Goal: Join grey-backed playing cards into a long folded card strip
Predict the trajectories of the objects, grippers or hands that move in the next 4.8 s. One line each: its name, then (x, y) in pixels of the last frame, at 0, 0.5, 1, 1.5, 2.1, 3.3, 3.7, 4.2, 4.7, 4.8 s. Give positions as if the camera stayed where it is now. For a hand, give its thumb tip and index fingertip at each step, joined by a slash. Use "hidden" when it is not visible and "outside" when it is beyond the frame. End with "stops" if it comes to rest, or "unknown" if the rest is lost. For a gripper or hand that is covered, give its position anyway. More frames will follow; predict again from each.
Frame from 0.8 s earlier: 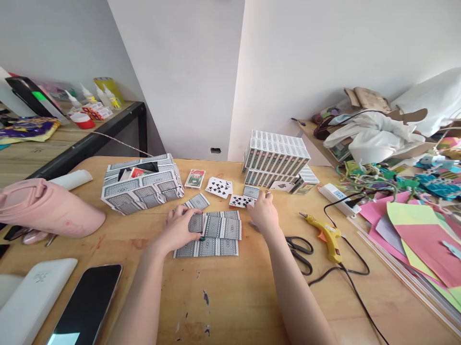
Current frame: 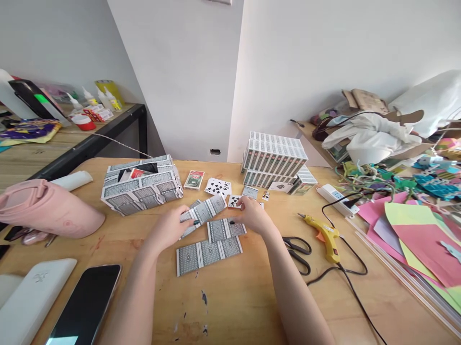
long grey-backed card strip: (204, 211) (202, 203) (203, 194) (201, 193) (201, 194) (197, 198) (201, 198) (201, 196) (206, 197) (206, 197)
ten of spades card: (236, 201) (239, 204) (242, 190) (214, 215) (218, 209) (217, 218) stops
short grey-backed card strip: (226, 229) (215, 233) stops
left hand: (194, 220)/(193, 220) (200, 212)/(200, 206) (197, 204)/(198, 206) (199, 203)/(197, 206) (199, 203)/(197, 206) (203, 208)/(201, 208) (206, 208)/(204, 207) (207, 205)/(203, 204) (212, 207)/(208, 206) (214, 207)/(209, 207)
right hand: (235, 218)/(238, 208) (245, 206)/(248, 197) (248, 190)/(247, 189) (218, 213)/(211, 202) (224, 211)/(217, 198) (222, 218)/(216, 211) stops

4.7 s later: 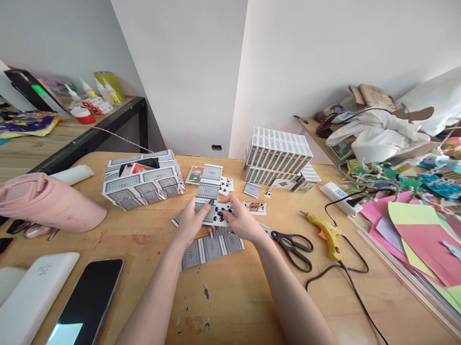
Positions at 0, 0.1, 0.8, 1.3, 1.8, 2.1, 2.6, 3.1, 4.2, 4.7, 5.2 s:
long grey-backed card strip: (208, 193) (209, 193) (203, 187) (203, 187) (193, 186) (189, 185) (187, 192) (197, 205) stops
ten of spades card: (220, 213) (220, 213) (219, 210) (220, 210) (209, 209) (206, 207) (205, 210) (208, 229) stops
ten of spades card: (226, 186) (226, 186) (226, 186) (226, 186) (226, 186) (226, 186) (226, 186) (219, 185) (220, 202) stops
short grey-backed card strip: (219, 230) (219, 230) (219, 230) (219, 230) (215, 227) (227, 223) stops
left hand: (215, 203)/(210, 202) (216, 203)/(211, 203) (210, 199)/(204, 199) (212, 200)/(205, 199) (203, 202)/(196, 199) (192, 194)/(192, 194) (192, 201)/(192, 194) (202, 205)/(202, 200) (200, 203)/(199, 195) stops
right hand: (223, 212)/(220, 206) (223, 213)/(221, 206) (220, 210)/(222, 216) (222, 211)/(223, 223) (208, 239)/(212, 235) (204, 266)/(202, 243) (216, 250)/(210, 241) (222, 194)/(230, 180) (231, 204)/(232, 204) (231, 206)/(228, 205) (230, 208)/(225, 206)

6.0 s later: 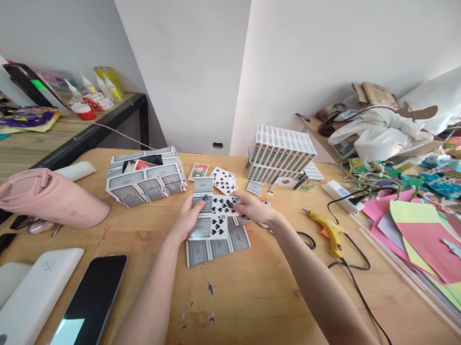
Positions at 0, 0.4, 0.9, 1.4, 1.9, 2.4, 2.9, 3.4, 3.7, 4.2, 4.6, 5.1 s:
long grey-backed card strip: (202, 205) (205, 208) (203, 207) (207, 209) (208, 206) (210, 209) (213, 208) (225, 203) (227, 200) (223, 198) stops
ten of spades card: (218, 227) (220, 233) (219, 230) (224, 230) (225, 228) (228, 231) (231, 225) hidden hidden hidden hidden hidden
left hand: (206, 199)/(207, 196) (210, 201)/(211, 198) (209, 200)/(207, 195) (212, 200)/(210, 197) (210, 198)/(210, 196) (213, 200)/(213, 198) (216, 200)/(214, 197) (213, 200)/(216, 201) (211, 198)/(209, 180) (210, 198)/(214, 189) stops
right hand: (230, 206)/(226, 204) (232, 209)/(228, 206) (224, 204)/(226, 203) (220, 204)/(221, 205) (225, 201)/(224, 202) (225, 205)/(222, 204) (229, 202)/(224, 203) (249, 182)/(241, 188) (238, 194)/(234, 188) (234, 192)/(235, 192) stops

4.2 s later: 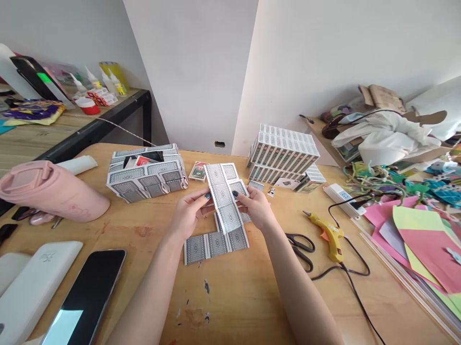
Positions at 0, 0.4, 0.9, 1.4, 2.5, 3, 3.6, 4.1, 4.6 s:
long grey-backed card strip: (223, 197) (221, 198) (220, 198) (220, 200) (220, 196) (218, 197) (209, 199) stops
ten of spades card: hidden hidden hidden hidden hidden (235, 223) (222, 223) (218, 229) (219, 230)
ten of spades card: hidden hidden hidden hidden hidden (237, 200) (226, 201) (228, 209) (228, 211)
left hand: (210, 197)/(214, 188) (209, 199)/(215, 190) (210, 199)/(215, 187) (217, 205)/(219, 198) (213, 204)/(218, 187) (209, 192)/(215, 187) (212, 195)/(206, 189) (218, 204)/(209, 179) (219, 205)/(211, 180)
right hand: (234, 192)/(235, 192) (232, 193)/(232, 194) (232, 193)/(233, 194) (233, 197)/(234, 198) (231, 194)/(232, 199) (238, 194)/(233, 196) (232, 192)/(229, 195) (226, 198)/(233, 202) (228, 200)/(235, 204)

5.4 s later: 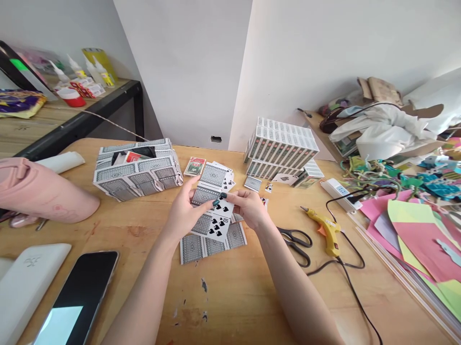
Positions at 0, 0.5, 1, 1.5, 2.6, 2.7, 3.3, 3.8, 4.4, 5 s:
long grey-backed card strip: (206, 196) (208, 202) (209, 201) (196, 204) (188, 212) (189, 212) (193, 211) (197, 211) (203, 215) (204, 212)
ten of spades card: (218, 227) (226, 229) (228, 226) (212, 226) hidden hidden (199, 243) (204, 241) (209, 246) (214, 239)
ten of spades card: (225, 207) (227, 207) (229, 202) (214, 204) hidden hidden (207, 216) (212, 218) (219, 223) (221, 217)
ten of spades card: (228, 178) (228, 178) (228, 178) (222, 177) (216, 185) (216, 188) (219, 194) (224, 199) (229, 201) (229, 194)
left hand: (213, 200)/(203, 176) (214, 198)/(213, 188) (213, 199)/(212, 190) (198, 192)/(197, 192) (195, 192)/(198, 188) (194, 191)/(198, 188) (194, 191)/(194, 185) (196, 192)/(195, 183) (205, 194)/(205, 184) (202, 191)/(200, 183)
right hand: (224, 195)/(228, 201) (225, 191)/(228, 203) (232, 184)/(232, 199) (228, 181)/(234, 178) (228, 192)/(233, 204) (227, 196)/(233, 207) (229, 198)/(229, 206) (234, 198)/(221, 198) (231, 194)/(223, 198) (229, 195)/(233, 200)

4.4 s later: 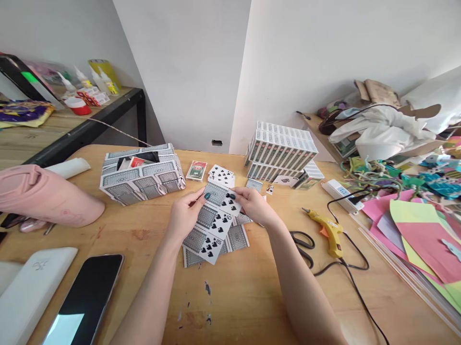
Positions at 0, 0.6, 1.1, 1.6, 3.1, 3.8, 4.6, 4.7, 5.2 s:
ten of spades card: (212, 248) (217, 241) (216, 238) (218, 239) (229, 244) (233, 241) (223, 246) stops
ten of spades card: (221, 225) (224, 219) (221, 217) (223, 218) (230, 221) (233, 218) (226, 222) stops
left hand: (207, 197)/(207, 187) (205, 194)/(202, 186) (202, 195)/(197, 189) (202, 194)/(196, 192) (209, 197)/(206, 199) (211, 199)/(205, 196) (206, 194)/(200, 190) stops
right hand: (232, 197)/(225, 200) (230, 197)/(234, 202) (228, 197)/(233, 206) (229, 196)/(235, 206) (232, 199)/(239, 207) (235, 194)/(249, 203) (230, 198)/(234, 208) stops

